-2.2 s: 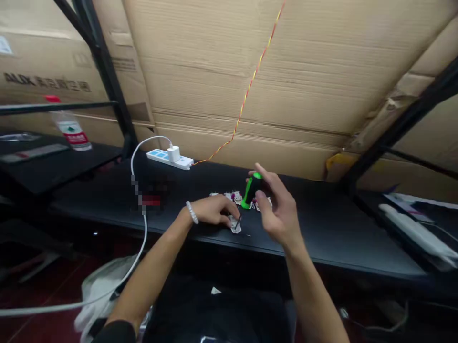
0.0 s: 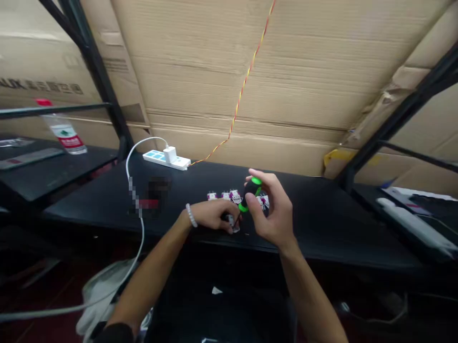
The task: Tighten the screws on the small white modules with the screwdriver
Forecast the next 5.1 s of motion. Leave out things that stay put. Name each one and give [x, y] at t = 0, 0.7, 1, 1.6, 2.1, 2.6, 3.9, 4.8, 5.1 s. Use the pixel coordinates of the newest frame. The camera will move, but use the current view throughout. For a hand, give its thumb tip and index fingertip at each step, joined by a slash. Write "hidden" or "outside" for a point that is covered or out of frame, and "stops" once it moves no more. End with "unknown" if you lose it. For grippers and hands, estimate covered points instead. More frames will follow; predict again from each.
left hand: [234, 234]/[236, 232] [231, 231]/[233, 232] [232, 232]/[234, 232] [232, 231]/[234, 232] [232, 232]/[234, 232] [228, 227]/[233, 231] stops
right hand: [248, 196]/[248, 173] [248, 195]/[246, 166] [245, 196]/[243, 172] [243, 195]/[244, 172] [248, 193]/[245, 167] [246, 196]/[244, 173] [244, 194]/[244, 171] [247, 194]/[245, 165] [248, 195]/[243, 165]

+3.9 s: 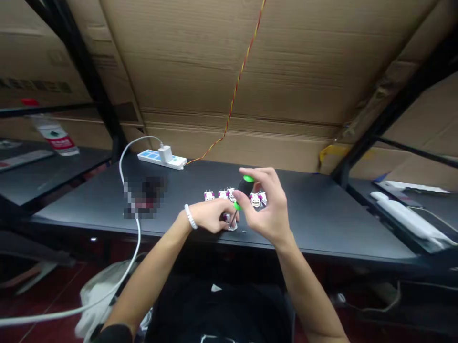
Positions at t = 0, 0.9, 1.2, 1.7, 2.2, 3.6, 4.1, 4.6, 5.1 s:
right hand: [240, 191]/[238, 169] [243, 192]/[239, 162] [243, 192]/[238, 162] [236, 193]/[236, 166] [237, 192]/[235, 170] [238, 192]/[235, 170] [246, 190]/[236, 165] [240, 189]/[240, 168] [245, 186]/[247, 163]

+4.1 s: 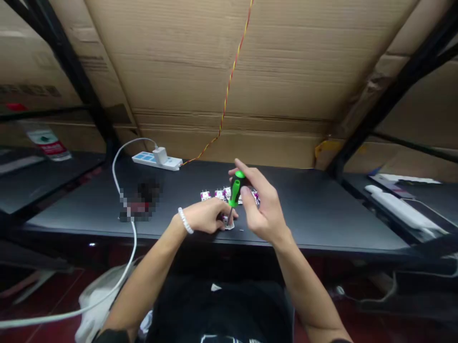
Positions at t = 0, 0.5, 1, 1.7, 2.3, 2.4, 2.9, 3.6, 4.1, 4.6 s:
green and black screwdriver: [235, 195] [236, 196] [243, 193] [252, 188] [255, 184] [254, 184] [254, 184] [254, 185] [252, 186] [245, 192]
left hand: [221, 227]/[228, 229] [227, 229]/[229, 228] [229, 225]/[231, 228] [230, 223]/[231, 224] [231, 223]/[232, 223] [231, 223]/[231, 223] [231, 223]/[231, 224] [230, 225]/[231, 224] [230, 226]/[231, 225] [227, 227]/[226, 228]
right hand: [240, 189]/[229, 164] [234, 189]/[233, 167] [239, 185]/[240, 162] [259, 179]/[261, 157] [257, 175]/[262, 155] [259, 174]/[262, 154] [257, 173]/[261, 156] [260, 173]/[261, 156] [256, 174]/[257, 157] [252, 182]/[254, 158]

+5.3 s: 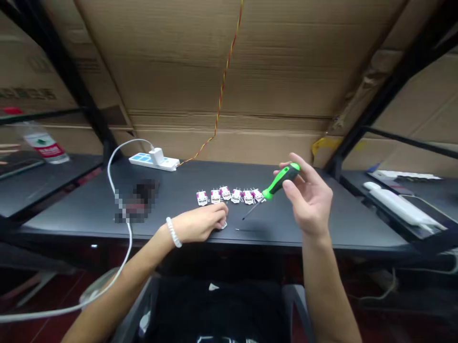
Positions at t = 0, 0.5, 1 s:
right hand: [282, 181]/[289, 156] [278, 184]/[283, 158] [275, 187]/[279, 160]

